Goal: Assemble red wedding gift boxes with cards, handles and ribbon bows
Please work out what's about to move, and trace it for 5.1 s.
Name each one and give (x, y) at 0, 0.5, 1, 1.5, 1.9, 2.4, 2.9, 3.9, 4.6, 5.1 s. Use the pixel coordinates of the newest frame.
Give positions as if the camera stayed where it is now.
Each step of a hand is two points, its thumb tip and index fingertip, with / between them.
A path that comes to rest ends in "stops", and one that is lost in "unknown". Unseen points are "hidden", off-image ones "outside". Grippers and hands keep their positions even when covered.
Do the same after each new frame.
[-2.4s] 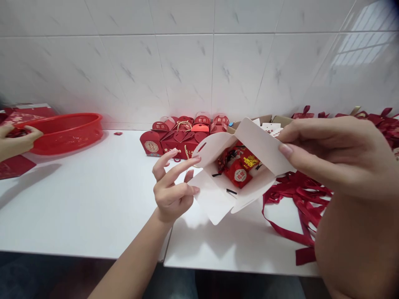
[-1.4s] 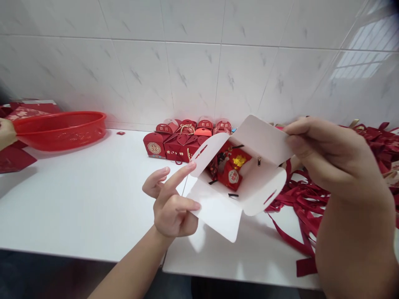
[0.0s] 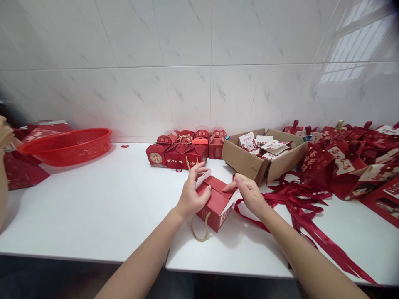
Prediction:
red gift box with gold rope handles: (216, 203) (217, 204) (228, 192) (227, 189) (227, 189) (227, 189) (227, 189) (231, 187) stops
red satin ribbon: hidden hidden (249, 171) (265, 155) (251, 161) (251, 151) (249, 195) (251, 200) (247, 197) (243, 180)
left hand: (210, 189)/(205, 164) (212, 188)/(216, 178) (230, 191)/(234, 184) (261, 156)/(245, 165) (255, 141)/(257, 144) (235, 144)/(232, 143) (241, 159)/(234, 151) (232, 177)/(229, 177) (230, 173)/(228, 179) (228, 152)/(225, 158)
right hand: (235, 178)/(225, 192) (225, 180)/(224, 181) (250, 152)/(246, 152) (280, 115)/(272, 123) (272, 129)/(261, 135) (269, 128)/(265, 137) (234, 142)/(226, 140) (243, 168)/(242, 166) (237, 171)/(233, 164) (237, 148)/(235, 156)

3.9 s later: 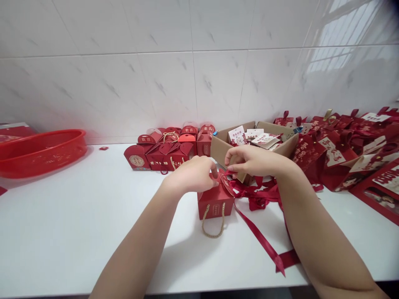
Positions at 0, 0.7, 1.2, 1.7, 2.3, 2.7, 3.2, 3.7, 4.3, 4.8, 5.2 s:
red satin ribbon: (240, 209) (237, 204) (229, 188) (229, 185) (230, 186) (228, 190) (221, 189) (219, 190) (214, 184) stops
left hand: (218, 183)/(215, 182) (216, 178)/(214, 185) (211, 155)/(208, 162) (212, 165)/(205, 168) (211, 188)/(205, 175) (200, 190)/(202, 175) (201, 192)/(203, 172) (202, 174)/(196, 189) (180, 131)/(185, 140) (159, 112)/(169, 118) (152, 110)/(164, 116)
right hand: (230, 171)/(229, 169) (224, 174)/(219, 166) (220, 151)/(220, 159) (219, 170)/(224, 176) (220, 177)/(227, 182) (211, 178)/(219, 187) (205, 181)/(214, 188) (204, 180)/(214, 188) (240, 187)/(225, 165) unknown

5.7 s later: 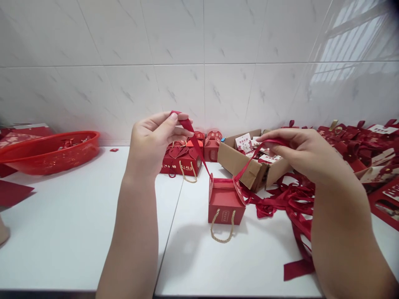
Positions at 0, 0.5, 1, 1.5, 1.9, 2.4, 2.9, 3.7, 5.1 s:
red gift box with gold rope handles: (226, 203) (226, 203) (219, 210) (226, 224) stops
red satin ribbon: (224, 186) (222, 186) (219, 191) (219, 198) (227, 162) (231, 149) (233, 156) (231, 154) (221, 208)
left hand: (180, 115)/(187, 119) (188, 124)/(188, 114) (186, 118)/(185, 124) (216, 121)/(192, 102) (240, 137)/(220, 114) (228, 144)/(228, 142) (226, 138)/(223, 157) (222, 157)/(228, 144) (170, 215)/(168, 210)
right hand: (267, 145)/(258, 144) (258, 140)/(257, 133) (268, 128)/(270, 132) (247, 134)/(245, 142) (236, 151)/(227, 150) (237, 146)/(235, 154) (241, 160)/(237, 165) (240, 158)/(231, 160) (289, 207)/(287, 198)

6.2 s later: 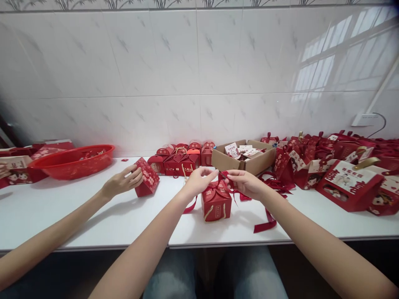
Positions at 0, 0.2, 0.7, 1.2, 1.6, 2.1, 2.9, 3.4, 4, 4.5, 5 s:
red satin ribbon: (219, 182) (222, 180) (221, 181) (215, 186) (209, 186) (214, 182) (215, 188) (214, 188) (217, 189) stops
left hand: (218, 172)/(214, 175) (226, 174)/(220, 174) (223, 172)/(221, 173) (209, 187)/(202, 192) (212, 178)/(206, 187) (215, 177)/(212, 172) (215, 187)/(212, 186) (215, 187)/(213, 189) (212, 183)/(215, 184) (214, 190)/(215, 191) (214, 190)/(216, 191)
right hand: (228, 177)/(223, 175) (226, 178)/(221, 175) (220, 178)/(217, 177) (217, 177)/(217, 179) (214, 184)/(211, 185) (212, 184)/(215, 194) (215, 185)/(215, 186) (215, 190)/(213, 188) (214, 187)/(213, 193) (219, 185)/(216, 190) (228, 189)/(225, 186)

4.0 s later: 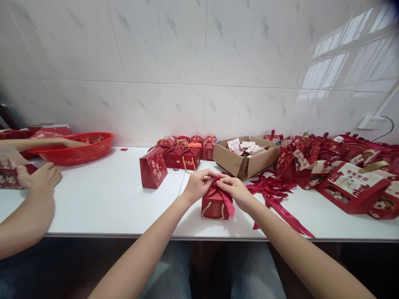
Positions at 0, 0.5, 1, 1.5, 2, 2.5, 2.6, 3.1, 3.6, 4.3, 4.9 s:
red satin ribbon: (219, 184) (219, 187) (219, 186) (220, 188) (218, 190) (218, 192) (218, 192) (218, 191) (218, 191) (212, 192) (213, 192)
left hand: (213, 178)/(216, 179) (215, 185)/(217, 186) (216, 185)/(218, 186) (215, 186)/(217, 186) (216, 184)/(217, 185) (216, 186)/(216, 188) (215, 186)/(216, 188) (213, 188)/(216, 188) (213, 186)/(215, 188) (207, 181)/(208, 182) (209, 188)/(215, 185)
right hand: (216, 182)/(214, 188) (221, 180)/(218, 184) (230, 185)/(227, 181) (217, 179)/(219, 183) (219, 187)/(219, 185) (220, 188)/(220, 187) (220, 189)/(220, 187) (221, 189)/(221, 187) (221, 189)/(221, 187) (223, 192)/(211, 193) (223, 191)/(213, 194)

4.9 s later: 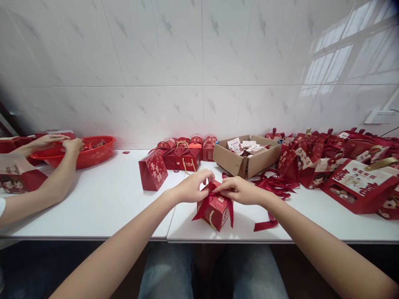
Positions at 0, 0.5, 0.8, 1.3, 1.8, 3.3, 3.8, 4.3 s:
red satin ribbon: (211, 194) (211, 194) (211, 194) (211, 195) (220, 189) (222, 194) (224, 191) (224, 197)
left hand: (208, 189)/(213, 186) (206, 189)/(212, 187) (210, 190)/(213, 190) (211, 186)/(205, 186) (222, 182)/(208, 187) (226, 190)/(211, 193) (223, 185)/(209, 192) (212, 191)/(207, 199)
right hand: (222, 192)/(212, 196) (222, 192)/(211, 195) (222, 193)/(211, 196) (224, 194)/(212, 196) (221, 185)/(222, 184) (232, 185)/(237, 186) (237, 182)/(240, 178) (235, 227)/(249, 182)

